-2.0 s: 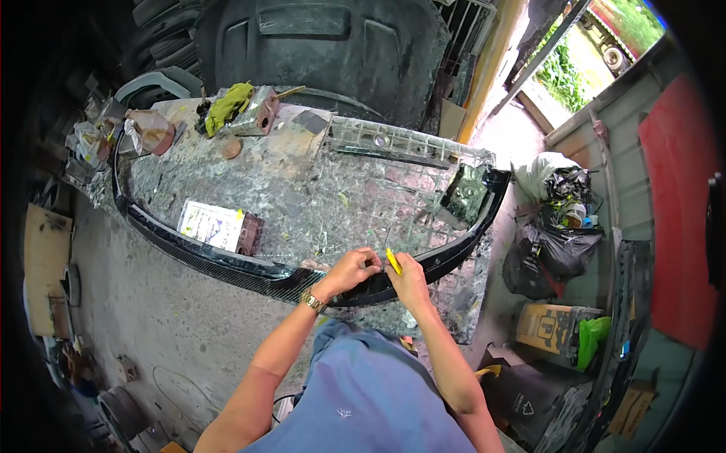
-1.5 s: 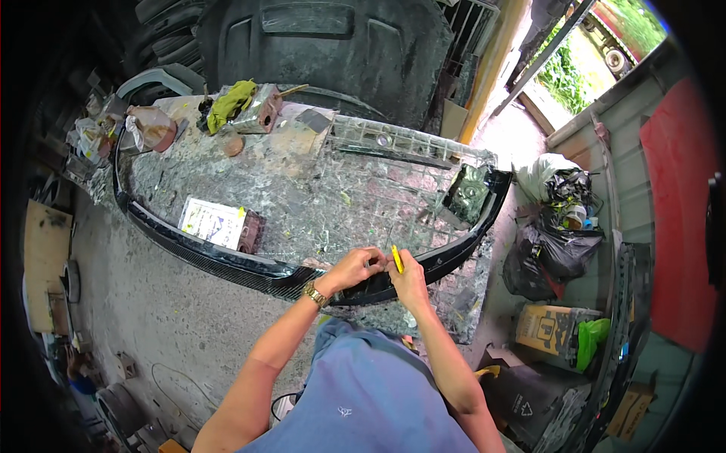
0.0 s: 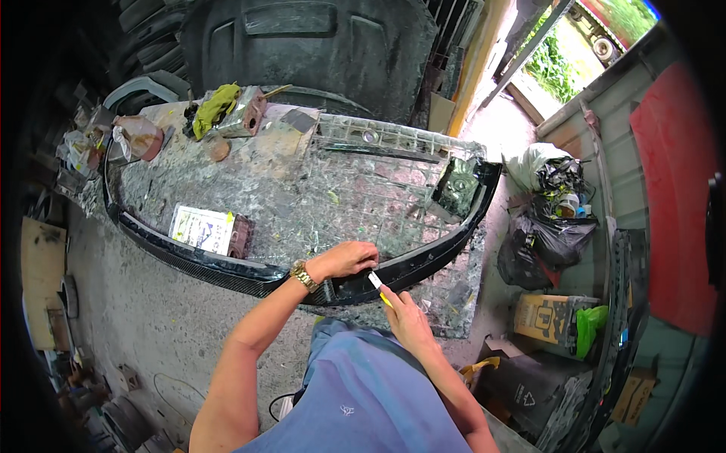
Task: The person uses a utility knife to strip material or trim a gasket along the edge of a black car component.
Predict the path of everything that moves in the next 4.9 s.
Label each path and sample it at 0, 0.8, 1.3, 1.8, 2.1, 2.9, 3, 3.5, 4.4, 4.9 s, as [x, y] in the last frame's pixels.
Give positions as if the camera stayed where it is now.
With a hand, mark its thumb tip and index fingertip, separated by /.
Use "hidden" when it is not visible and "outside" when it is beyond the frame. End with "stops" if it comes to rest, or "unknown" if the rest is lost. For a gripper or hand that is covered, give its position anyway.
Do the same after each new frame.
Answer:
yellow utility knife: [383, 294] [381, 295] [380, 295] [382, 294] [381, 297] [381, 292] [380, 295] [383, 294] [382, 293] [417, 289]
right hand: [387, 308]/[384, 285] [384, 308]/[383, 285] [381, 307]/[381, 283] [383, 305]/[383, 282] [382, 309]/[381, 286] [382, 304]/[382, 281] [382, 307]/[381, 283] [382, 305]/[383, 282] [383, 306]/[383, 282] [403, 286]/[408, 273]

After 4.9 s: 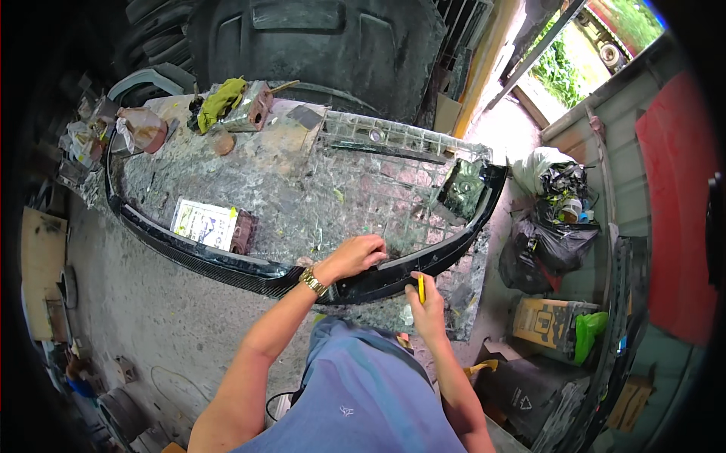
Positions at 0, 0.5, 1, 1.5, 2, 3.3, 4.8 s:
yellow utility knife: [421, 290] [397, 261] [394, 261] [418, 268] [410, 301] [387, 294] [387, 294]
right hand: [407, 287]/[412, 273] [383, 263]/[394, 258] [385, 262]/[395, 261] [402, 270]/[413, 260] [405, 307]/[405, 280] [385, 302]/[385, 279] [386, 303]/[387, 279]

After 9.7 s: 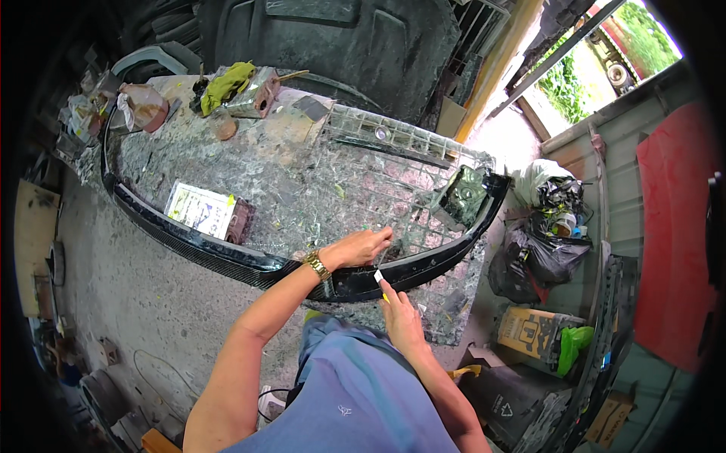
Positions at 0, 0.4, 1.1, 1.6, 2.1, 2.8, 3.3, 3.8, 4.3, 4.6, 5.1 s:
yellow utility knife: [385, 294] [386, 289] [417, 289] [415, 292] [393, 297] [383, 289] [384, 293] [385, 295] [382, 290] stops
left hand: [389, 241]/[385, 240] [388, 240]/[384, 237] [379, 264]/[383, 261] [373, 265]/[382, 262] [379, 261]/[378, 258] [382, 257]/[380, 254] [383, 256]/[381, 252] stops
right hand: [382, 303]/[385, 279] [381, 295]/[387, 272] [405, 287]/[411, 270] [404, 293]/[410, 276] [390, 305]/[391, 278] [382, 298]/[383, 272] [383, 303]/[385, 278] [383, 305]/[385, 279] [381, 298]/[384, 273] [383, 304]/[385, 279] [381, 297]/[385, 273]

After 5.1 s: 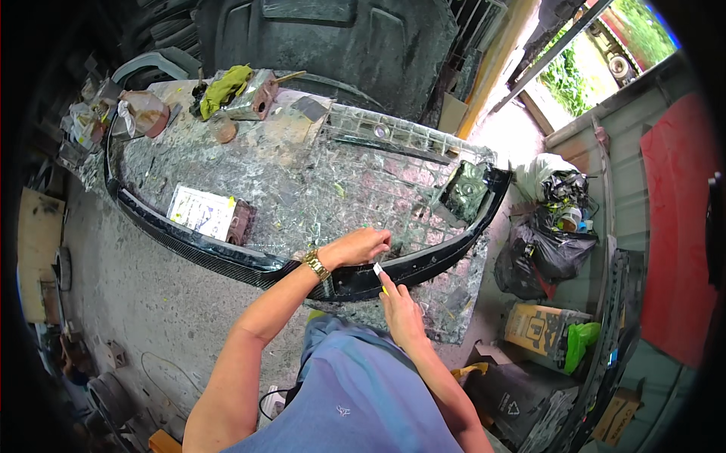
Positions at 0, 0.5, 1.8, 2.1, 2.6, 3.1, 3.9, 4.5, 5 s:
yellow utility knife: [383, 288] [387, 292] [388, 294] [388, 290] [390, 293] [391, 285] [396, 288] [423, 296] [415, 295]
left hand: [388, 248]/[383, 244] [388, 246]/[383, 242] [392, 238]/[387, 237] [393, 237]/[388, 236] [392, 235]/[388, 234] [393, 234]/[388, 235] [393, 238]/[389, 236] [382, 258]/[385, 254] [371, 264]/[376, 260]
right hand: [382, 296]/[385, 272] [384, 302]/[386, 277] [385, 304]/[388, 278] [386, 297]/[389, 272] [386, 301]/[389, 276] [387, 293]/[390, 269] [391, 291]/[393, 269] [415, 297]/[422, 277] [407, 298]/[414, 278]

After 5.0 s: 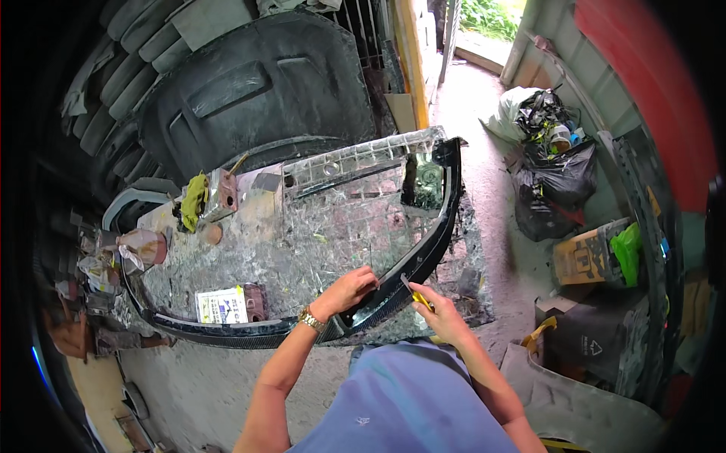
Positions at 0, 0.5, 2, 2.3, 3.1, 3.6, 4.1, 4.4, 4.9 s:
yellow utility knife: [420, 298] [425, 301] [397, 310] [396, 311] [390, 301] stops
left hand: [372, 287]/[374, 282] [375, 285]/[373, 278] [371, 281]/[374, 275] [370, 285]/[374, 278] [376, 273]/[372, 272] [374, 269]/[371, 266] stops
right hand: [413, 303]/[412, 283] [418, 306]/[419, 285] [397, 318]/[391, 298] [397, 320]/[391, 300] [392, 310]/[388, 290] [392, 315]/[386, 293] stops

